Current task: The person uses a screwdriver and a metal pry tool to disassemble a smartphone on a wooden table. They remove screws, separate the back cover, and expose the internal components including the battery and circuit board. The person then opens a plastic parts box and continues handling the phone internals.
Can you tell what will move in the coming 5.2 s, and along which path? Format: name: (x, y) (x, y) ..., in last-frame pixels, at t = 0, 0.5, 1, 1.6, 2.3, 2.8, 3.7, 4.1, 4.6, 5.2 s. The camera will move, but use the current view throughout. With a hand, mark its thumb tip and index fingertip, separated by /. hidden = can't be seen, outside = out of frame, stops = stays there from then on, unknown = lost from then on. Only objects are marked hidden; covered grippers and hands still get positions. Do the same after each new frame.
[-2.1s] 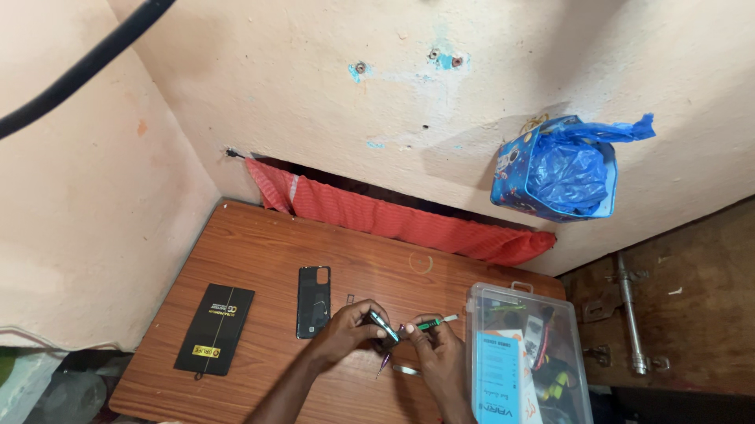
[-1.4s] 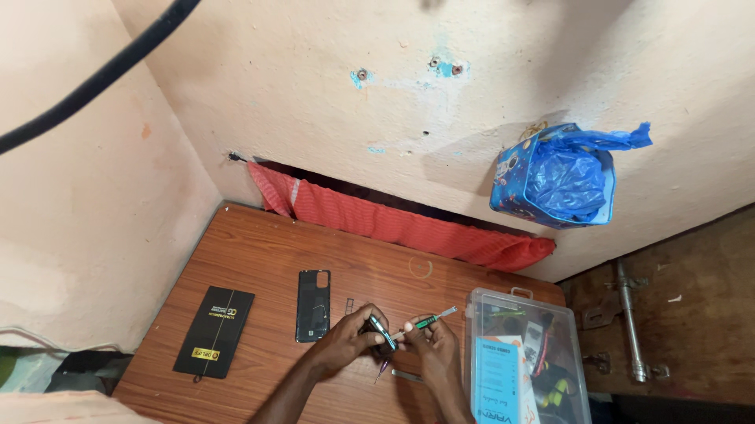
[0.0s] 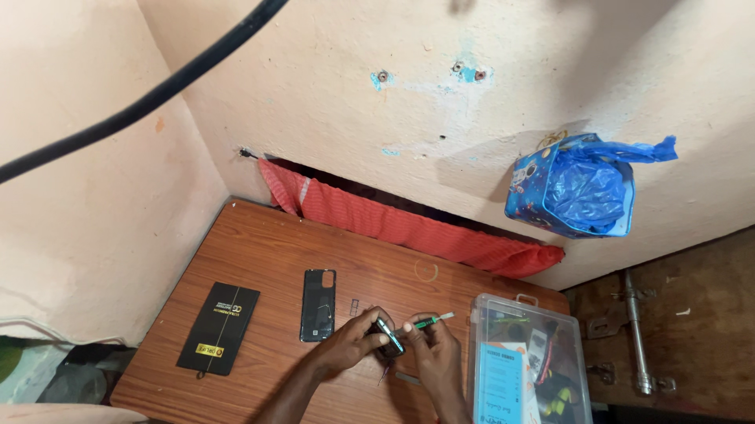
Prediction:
opened smartphone body: (389, 338) (388, 339) (388, 339) (389, 339) (392, 339) (395, 335) (371, 348) (353, 357) (352, 363) (362, 372)
green-handled metal pry tool: (426, 323) (421, 312) (423, 322) (420, 330) (421, 347) (432, 317) (445, 318) (423, 338) (409, 349) (409, 349)
purple precision screwdriver: (386, 369) (386, 369) (386, 369) (386, 369) (386, 369) (386, 369) (386, 369) (386, 369) (398, 340) (399, 313)
left hand: (388, 338)/(390, 333) (386, 338)/(390, 332) (387, 336)/(391, 333) (387, 336)/(392, 332) (392, 328)/(393, 321) (397, 322)/(401, 312) (382, 323)/(381, 310) (361, 329)/(350, 317) (356, 334)/(342, 321) (367, 340)/(364, 327)
right hand: (407, 324)/(407, 323) (405, 321)/(405, 322) (402, 327)/(403, 326) (405, 311)/(403, 316) (407, 309)/(408, 309) (427, 293)/(423, 299) (425, 302)/(427, 313) (407, 340)/(421, 350) (399, 332)/(400, 337) (398, 324)/(420, 303)

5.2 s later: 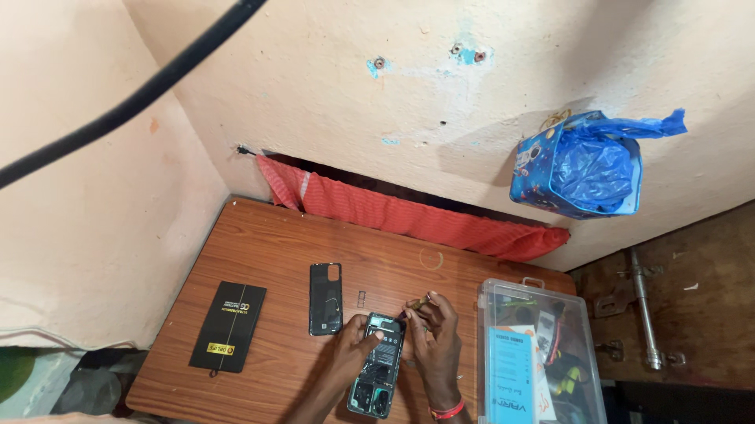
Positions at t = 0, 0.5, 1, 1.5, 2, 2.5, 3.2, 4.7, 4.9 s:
opened smartphone body: (377, 365) (378, 365) (381, 367) (383, 367) (383, 366) (383, 367) (381, 366) (359, 355) (362, 354)
green-handled metal pry tool: (438, 337) (438, 337) (438, 337) (438, 337) (438, 337) (438, 337) (438, 337) (438, 337) (449, 321)
purple precision screwdriver: (416, 305) (408, 314) (412, 325) (413, 321) (415, 322) (414, 321) (410, 320) (404, 333) (405, 342)
left hand: (381, 333)/(377, 320) (379, 335)/(377, 329) (383, 334)/(378, 325) (385, 337)/(377, 325) (388, 329)/(374, 317) (387, 335)/(384, 330) (384, 335)/(380, 327) (362, 325)/(352, 315) (364, 327)/(362, 321)
right hand: (411, 316)/(432, 293) (409, 319)/(427, 300) (410, 323)/(415, 317) (419, 315)/(413, 310) (402, 316)/(411, 306) (420, 308)/(415, 304) (416, 310)/(410, 302) (393, 322)/(400, 319) (421, 317)/(423, 322)

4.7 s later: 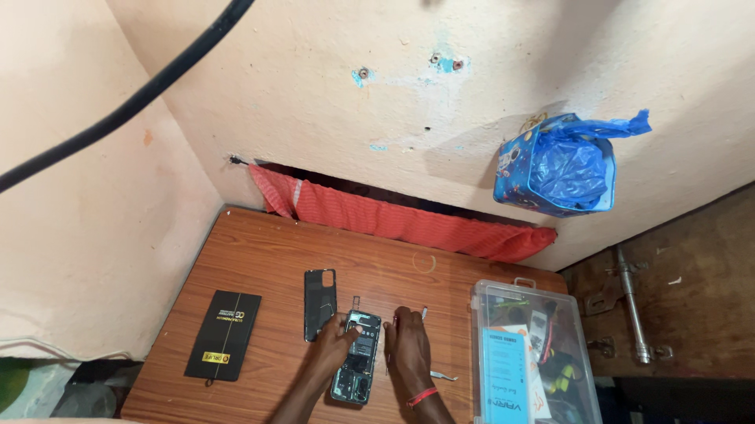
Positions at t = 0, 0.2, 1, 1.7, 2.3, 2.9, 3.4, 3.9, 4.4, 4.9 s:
opened smartphone body: (357, 357) (360, 356) (373, 346) (385, 345) (360, 326) (367, 326) (376, 321) (380, 328) stops
green-handled metal pry tool: (423, 314) (427, 312) (420, 321) (403, 354) (436, 359) (435, 351) (441, 350) (431, 348) (429, 342) (427, 342)
left hand: (359, 327)/(349, 318) (361, 329)/(360, 323) (379, 328)/(381, 316) (369, 341)/(388, 337) (380, 351)/(387, 350) (368, 332)/(378, 338) (378, 326)/(383, 331) (377, 336)/(379, 321) (371, 336)/(373, 323) (376, 340)/(374, 328)
right hand: (390, 323)/(396, 320) (417, 317)/(420, 323) (424, 324)/(423, 318) (394, 352)/(399, 334) (424, 351)/(413, 346) (420, 347)/(409, 347) (418, 344)/(411, 343) (408, 352)/(406, 346) stops

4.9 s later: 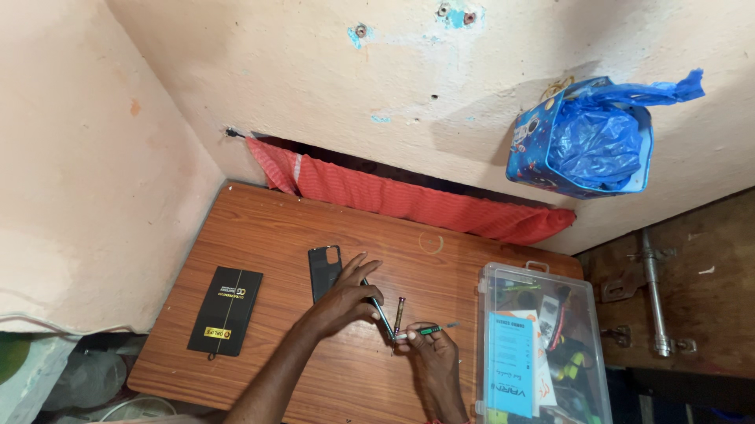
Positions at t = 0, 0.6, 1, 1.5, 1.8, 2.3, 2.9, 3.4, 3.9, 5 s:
green-handled metal pry tool: (427, 331) (430, 335) (419, 345) (418, 313) (415, 300) (416, 295) (409, 279) (403, 268) (413, 306) (415, 317)
left hand: (378, 321)/(377, 309) (378, 316)/(380, 306) (378, 313)/(378, 306) (379, 315)/(379, 306) (378, 315)/(379, 305) (375, 304)/(378, 286) (373, 292)/(372, 283) (373, 292)/(379, 273) (372, 298)/(373, 278) (367, 293)/(359, 259)
right hand: (411, 331)/(407, 329) (412, 334)/(408, 333) (406, 340)/(405, 335) (403, 314)/(400, 317) (399, 301)/(396, 305) (399, 296)/(398, 300) (394, 281)/(393, 283) (386, 268)/(386, 271) (397, 306)/(397, 308) (397, 314)/(396, 302)

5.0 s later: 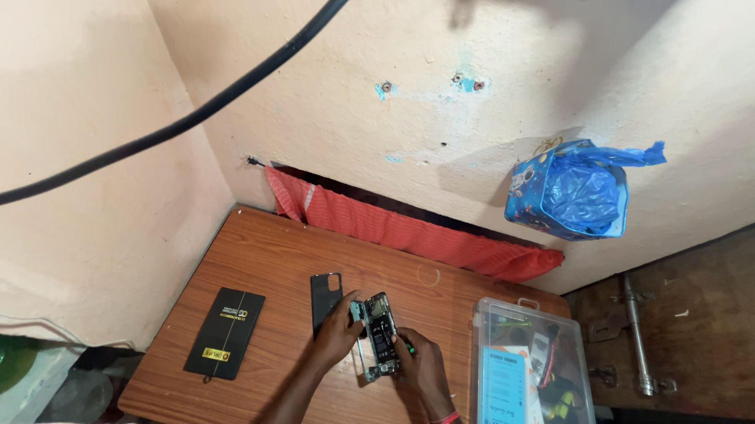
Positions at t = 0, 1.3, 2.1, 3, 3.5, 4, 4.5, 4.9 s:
opened smartphone body: (382, 333) (367, 336) (358, 338) stops
teal and black phone midframe: (362, 342) (340, 343) (337, 355) (335, 345) (336, 319) (334, 314) stops
green-handled metal pry tool: (409, 347) (396, 340) (380, 347) (383, 335) (378, 314) stops
left hand: (363, 322)/(357, 288) (339, 319)/(329, 290) (336, 325)/(328, 289) (339, 325)/(339, 305) (344, 334)/(343, 321) (341, 338)/(340, 328) (346, 334)/(343, 332) (341, 331)/(343, 336)
right hand: (392, 343)/(391, 332) (374, 332)/(375, 329) (373, 334)/(370, 332) (372, 327)/(367, 324) (361, 320)/(349, 325) (359, 321)/(344, 323) (355, 322)/(347, 336) (355, 325)/(343, 326)

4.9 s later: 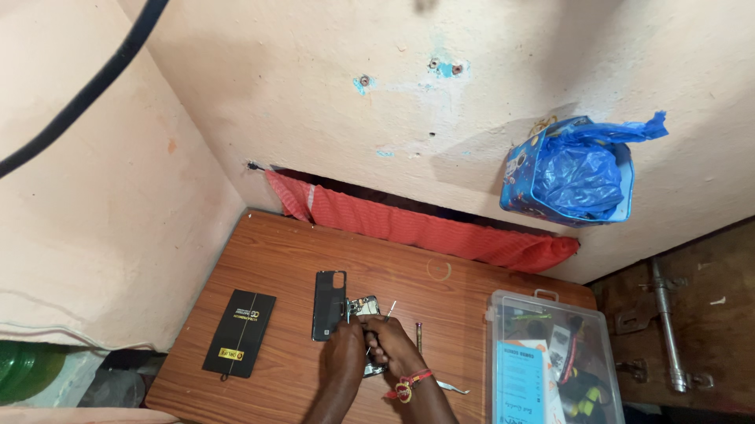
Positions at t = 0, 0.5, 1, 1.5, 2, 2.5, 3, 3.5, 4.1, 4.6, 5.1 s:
opened smartphone body: (369, 336) (369, 337) (369, 338) (368, 336) (368, 336) (370, 336) (369, 334) (373, 337) (374, 343) (376, 348) (385, 348)
teal and black phone midframe: (347, 313) (343, 321) (333, 345) (329, 342) (327, 341) stops
green-handled metal pry tool: (388, 316) (410, 323) (408, 339) (391, 344) (382, 355) (390, 364) stops
left hand: (356, 330)/(358, 335) (355, 342)/(351, 314) (346, 342)/(341, 321) (319, 333)/(320, 321) (318, 327)/(318, 325) (362, 343)/(352, 323) (351, 348)/(352, 318) (354, 346)/(352, 316) (373, 336)/(374, 330) (378, 336)/(379, 325) (386, 337)/(385, 326)
right hand: (369, 323)/(357, 324) (389, 323)/(385, 325) (393, 333)/(393, 344) (391, 347)/(388, 340) (396, 357)/(405, 374) (404, 360)/(412, 371) (390, 330)/(392, 324) (381, 338)/(385, 338) (384, 347)/(386, 345) (402, 338)/(394, 335) (411, 338)/(401, 335)

